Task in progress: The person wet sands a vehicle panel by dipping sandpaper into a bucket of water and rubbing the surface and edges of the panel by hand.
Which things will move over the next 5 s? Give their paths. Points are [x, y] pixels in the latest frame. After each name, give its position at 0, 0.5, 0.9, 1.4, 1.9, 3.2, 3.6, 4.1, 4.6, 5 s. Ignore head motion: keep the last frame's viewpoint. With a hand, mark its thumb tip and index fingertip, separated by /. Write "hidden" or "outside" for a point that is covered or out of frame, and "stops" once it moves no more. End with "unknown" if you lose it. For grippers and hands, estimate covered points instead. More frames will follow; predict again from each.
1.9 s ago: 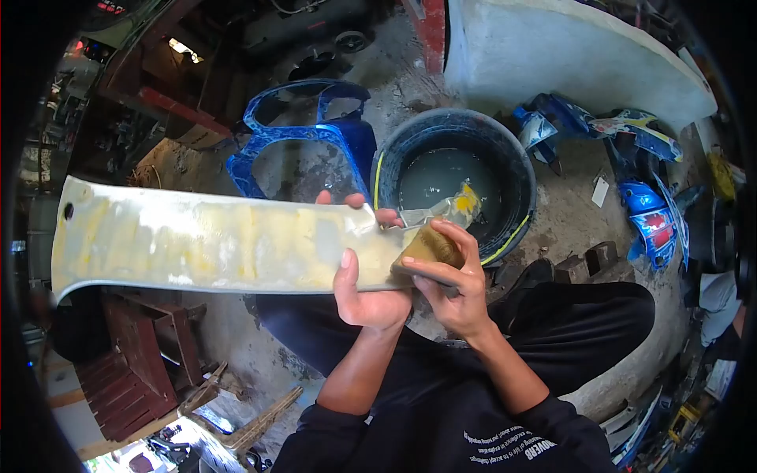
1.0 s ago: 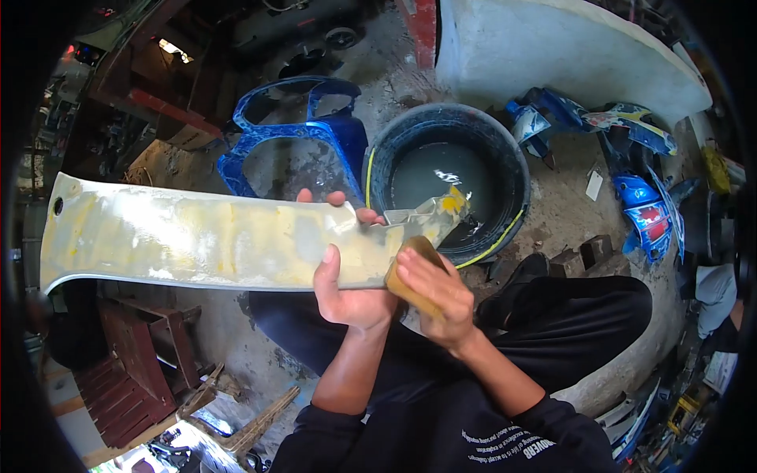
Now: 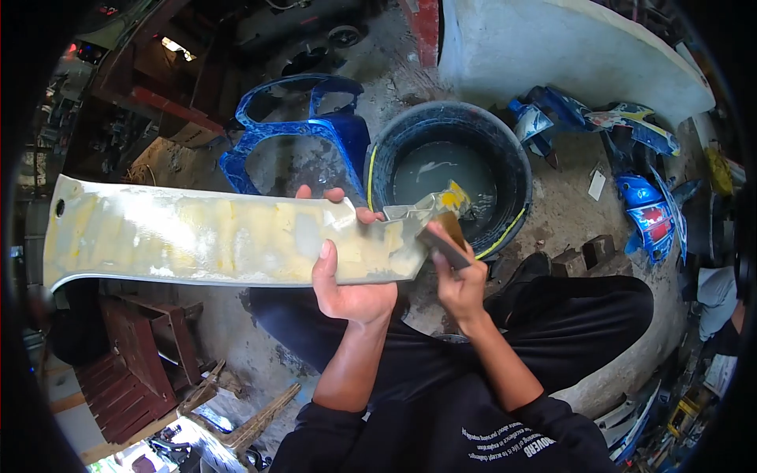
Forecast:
folded brown sandpaper: [446, 240] [415, 267] [444, 238] [407, 278] [449, 228] [417, 257] [424, 242] [435, 227] [395, 277] [400, 252]
right hand: [432, 256]/[428, 231] [414, 292]/[401, 269] [431, 252]/[427, 225] [411, 303]/[391, 281] [434, 243]/[432, 218] [419, 271]/[411, 250] [419, 261]/[413, 239] [426, 241]/[421, 216] [400, 292]/[378, 270] [400, 276]/[388, 252]

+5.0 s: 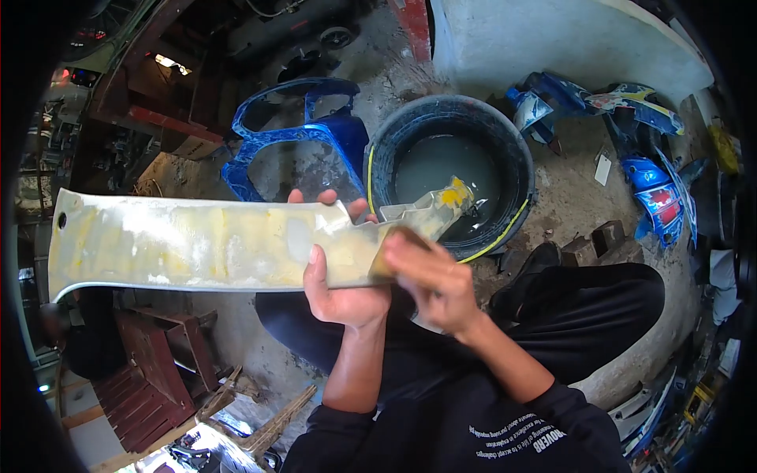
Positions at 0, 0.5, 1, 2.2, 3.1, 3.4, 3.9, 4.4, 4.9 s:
long grey and yellow vehicle panel: [240, 246] [239, 246] [239, 240] [241, 236] stops
folded brown sandpaper: [397, 254] [387, 268] [416, 232] [402, 243] [419, 247] [409, 244] [433, 239] [401, 248] [387, 238]
left hand: [304, 253]/[297, 195] [302, 253]/[296, 195] [309, 252]/[300, 192] [310, 247]/[304, 185] [316, 245]/[310, 177] [313, 243]/[310, 174] [314, 244]/[308, 173] [315, 246]/[314, 177] [311, 242]/[307, 177]
right hand: [399, 278]/[384, 255] [391, 290]/[373, 269] [415, 251]/[402, 227] [402, 272]/[387, 249] [421, 269]/[406, 253] [411, 270]/[396, 259] [427, 260]/[418, 245] [408, 272]/[388, 259] [393, 265]/[378, 252]

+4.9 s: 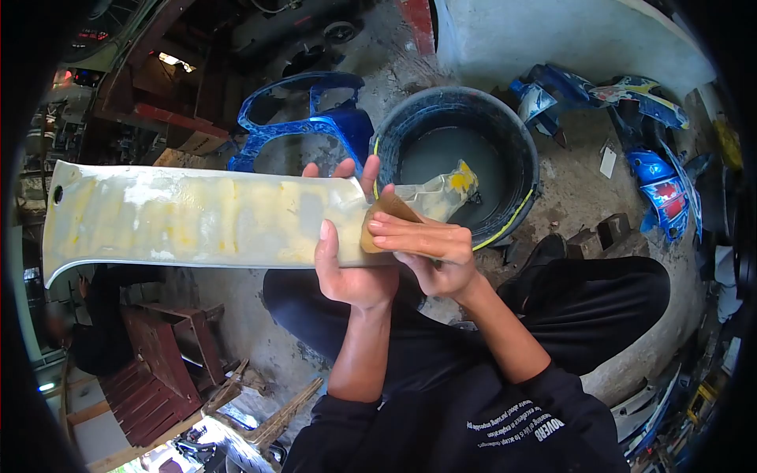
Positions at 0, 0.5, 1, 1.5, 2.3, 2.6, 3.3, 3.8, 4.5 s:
folded brown sandpaper: [392, 225] [428, 226] [439, 225] [414, 210] [417, 207] [416, 222] [428, 225] [450, 218] [451, 212]
right hand: [397, 251]/[383, 238] [425, 245]/[407, 237] [435, 241]/[423, 228] [411, 236]/[396, 221] [414, 243]/[395, 212] [411, 255]/[399, 222] [433, 254]/[413, 226] [435, 238]/[429, 210] [436, 228]/[433, 203]

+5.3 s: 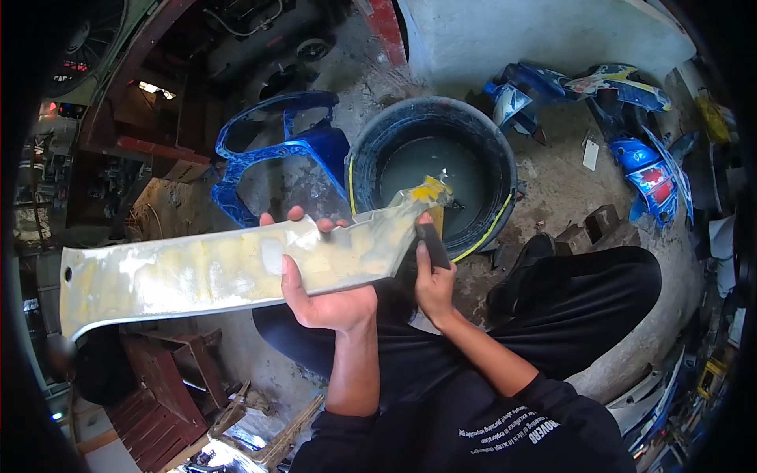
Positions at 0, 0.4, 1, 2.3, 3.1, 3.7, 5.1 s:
folded brown sandpaper: [432, 236] [410, 248] [428, 222] [387, 247] [414, 239] [396, 255] [384, 257]
right hand: [416, 251]/[421, 222] [402, 282]/[395, 256] [410, 245]/[407, 222] [387, 277]/[368, 250] [414, 256]/[394, 237] [397, 278]/[379, 256] [395, 287]/[377, 263]

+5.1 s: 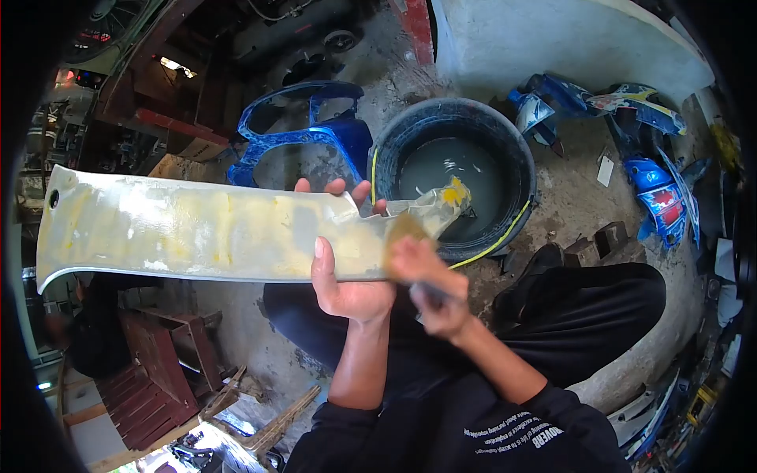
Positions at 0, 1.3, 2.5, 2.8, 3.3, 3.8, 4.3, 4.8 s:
folded brown sandpaper: [408, 248] [406, 260] [413, 256] [435, 237] [420, 255] [452, 232] [457, 222] [420, 235]
right hand: [415, 280]/[401, 254] [409, 289]/[396, 264] [417, 282]/[405, 257] [430, 256]/[424, 231] [421, 274]/[414, 245] [437, 249]/[435, 231] [444, 228]/[435, 250] [416, 256]/[414, 234]

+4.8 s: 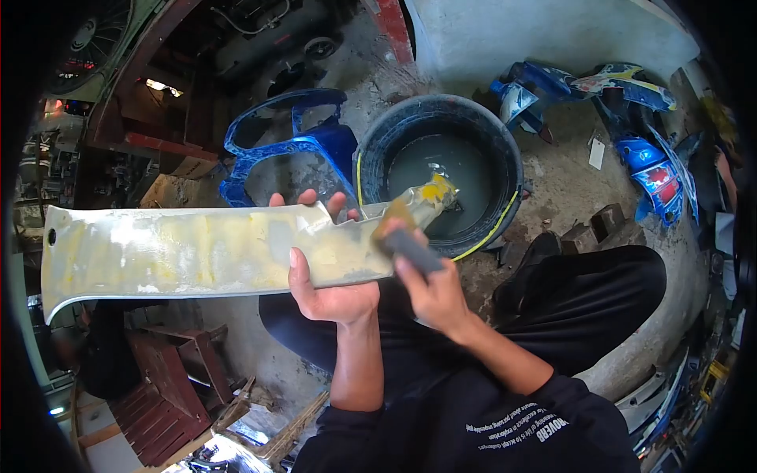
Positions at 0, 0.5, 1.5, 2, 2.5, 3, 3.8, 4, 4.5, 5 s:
long grey and yellow vehicle panel: [224, 252] [226, 245] [220, 249] [222, 245] [220, 243] [218, 245] [219, 239] [220, 236] [218, 237] [203, 246]
folded brown sandpaper: [403, 236] [355, 248] [378, 245] [399, 265] [401, 263] [383, 249] [381, 263] [322, 235] [343, 262] [393, 282]
left hand: [284, 257]/[278, 198] [284, 251]/[280, 189] [277, 252]/[275, 193] [285, 255]/[284, 190] [258, 266]/[281, 192] [252, 281]/[286, 193] [242, 302]/[289, 188] [241, 297]/[290, 187] [236, 299]/[284, 190] [218, 304]/[253, 191]
right hand: [401, 257]/[397, 236] [365, 291]/[341, 262] [386, 283]/[362, 251] [393, 286]/[376, 264] [399, 287]/[374, 263] [383, 274]/[359, 248] [379, 288]/[349, 262] [343, 272]/[306, 245] [359, 296]/[322, 273] [388, 301]/[373, 272]

